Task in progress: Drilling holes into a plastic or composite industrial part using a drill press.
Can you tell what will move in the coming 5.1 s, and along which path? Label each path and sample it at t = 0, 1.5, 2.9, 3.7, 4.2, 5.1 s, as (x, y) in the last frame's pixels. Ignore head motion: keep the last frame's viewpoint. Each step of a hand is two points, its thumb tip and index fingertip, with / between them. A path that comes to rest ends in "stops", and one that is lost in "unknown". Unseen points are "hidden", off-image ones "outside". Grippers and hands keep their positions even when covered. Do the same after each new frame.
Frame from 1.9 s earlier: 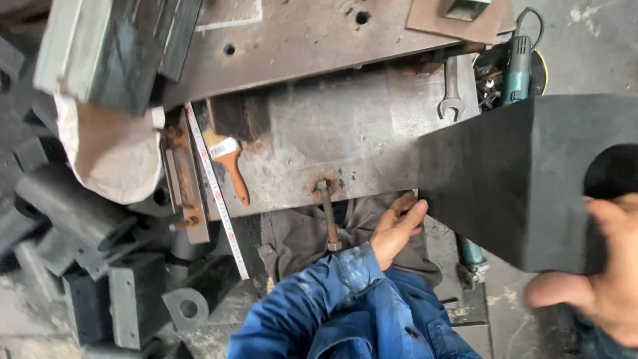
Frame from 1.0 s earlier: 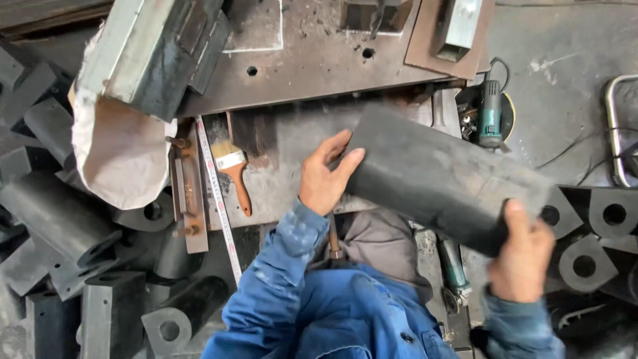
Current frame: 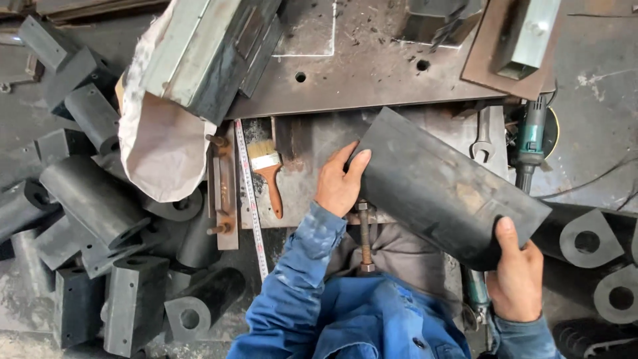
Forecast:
black D-shaped rubber part: (449, 187) (368, 137) (375, 124) (370, 120) stops
galvanized steel tube block: (207, 55) (207, 55) (277, 61) (493, 190) (407, 163) (373, 164)
left hand: (366, 154)/(355, 141) (293, 134)/(266, 122) (280, 128)/(232, 88) (444, 215)/(476, 176) (364, 191)/(327, 148) (344, 189)/(298, 166)
right hand: (505, 220)/(494, 208) (473, 87)/(463, 73) (479, 90)/(466, 104) (527, 219)/(538, 205) (458, 188)/(473, 165) (555, 33)/(583, 15)

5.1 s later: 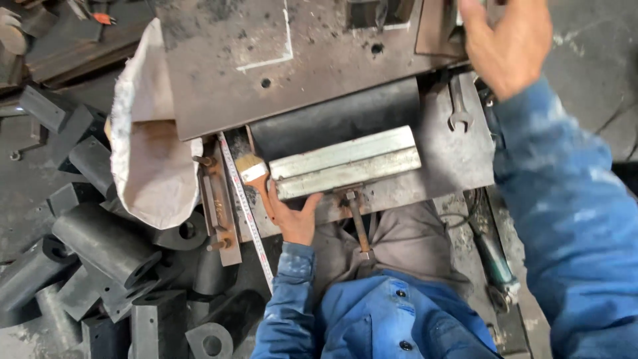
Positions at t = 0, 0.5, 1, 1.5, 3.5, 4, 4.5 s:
rusty plate with square tube spacer: (447, 28) (467, 129) (424, 108) (415, 91) (415, 98) stops
long rusty clamping bolt: (358, 225) (358, 225) (358, 225) (358, 225) (344, 237) (348, 243) (358, 232)
left hand: (320, 193)/(273, 179) (317, 194)/(272, 183) (318, 200)/(275, 186) (310, 203)/(263, 193) (349, 268)/(361, 269) (356, 271)/(364, 277) (365, 254)/(385, 245)
right hand: (471, 9)/outside (483, 133)/(492, 106) (431, 114)/(418, 112) (430, 101)/(433, 93) unknown

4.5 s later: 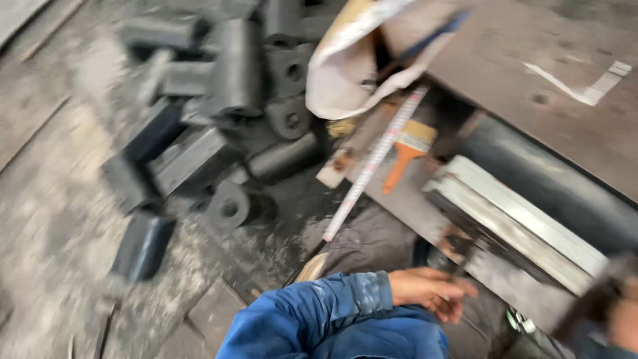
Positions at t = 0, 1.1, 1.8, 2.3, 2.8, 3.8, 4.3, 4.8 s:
long rusty clamping bolt: (464, 264) (483, 262) (468, 253) (465, 254) (436, 245) (459, 247) (458, 242) (514, 232)
left hand: (459, 287)/(473, 298) (478, 272)/(488, 284) (471, 272)/(469, 278) (469, 272)/(465, 280) (441, 265)/(439, 271) (468, 267)/(466, 274) (467, 258)/(465, 265) (518, 248)/(513, 260)

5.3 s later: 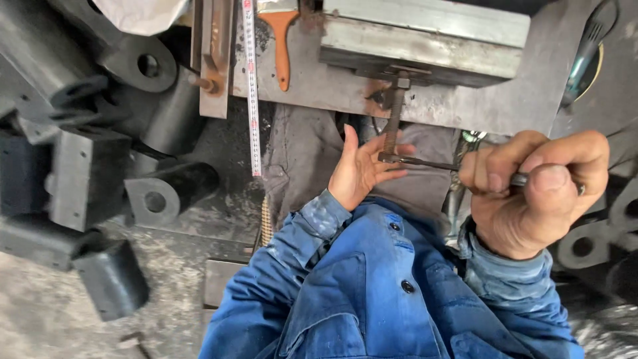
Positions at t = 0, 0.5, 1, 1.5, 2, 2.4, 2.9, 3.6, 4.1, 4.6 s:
open-end steel wrench: (454, 168) (336, 168) (358, 167) (427, 160) (464, 184) (447, 185) (370, 176) (430, 179) (461, 187) (401, 181)
long rusty clamping bolt: (395, 120) (336, 113) (380, 128) (394, 122) (398, 130) (408, 123) (407, 125) (408, 130) (409, 129) (402, 130)
left hand: (344, 125)/(401, 131) (347, 130)/(406, 134) (348, 136)/(404, 150) (351, 126)/(404, 134) (369, 138)/(412, 145) (360, 133)/(418, 141) (356, 133)/(416, 145) (357, 136)/(405, 144) (362, 139)/(417, 143) (356, 140)/(416, 144)
right hand: (551, 172)/(533, 167) (323, 190)/(338, 162) (271, 189)/(272, 173) (465, 163)/(463, 154) (521, 211)/(520, 210) (531, 215)/(534, 201) (429, 212)/(409, 191) (455, 182)/(455, 176) (545, 214)/(541, 193) (488, 230)/(455, 198)

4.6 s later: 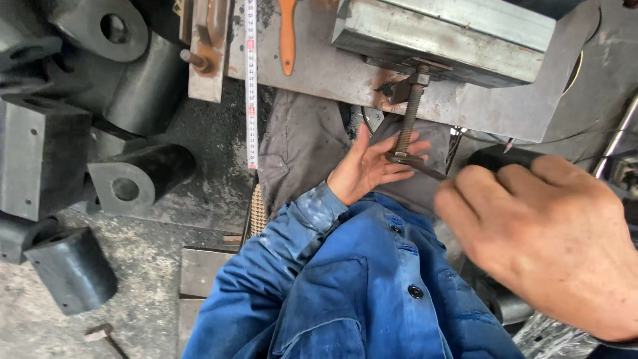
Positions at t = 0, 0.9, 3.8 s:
open-end steel wrench: (431, 172) (569, 143) (590, 33)
long rusty clamping bolt: (410, 118) (394, 120) (394, 120)
left hand: (360, 124)/(418, 134) (351, 112)/(363, 107) outside
right hand: (501, 228)/(470, 193) (561, 182)/(557, 180) outside

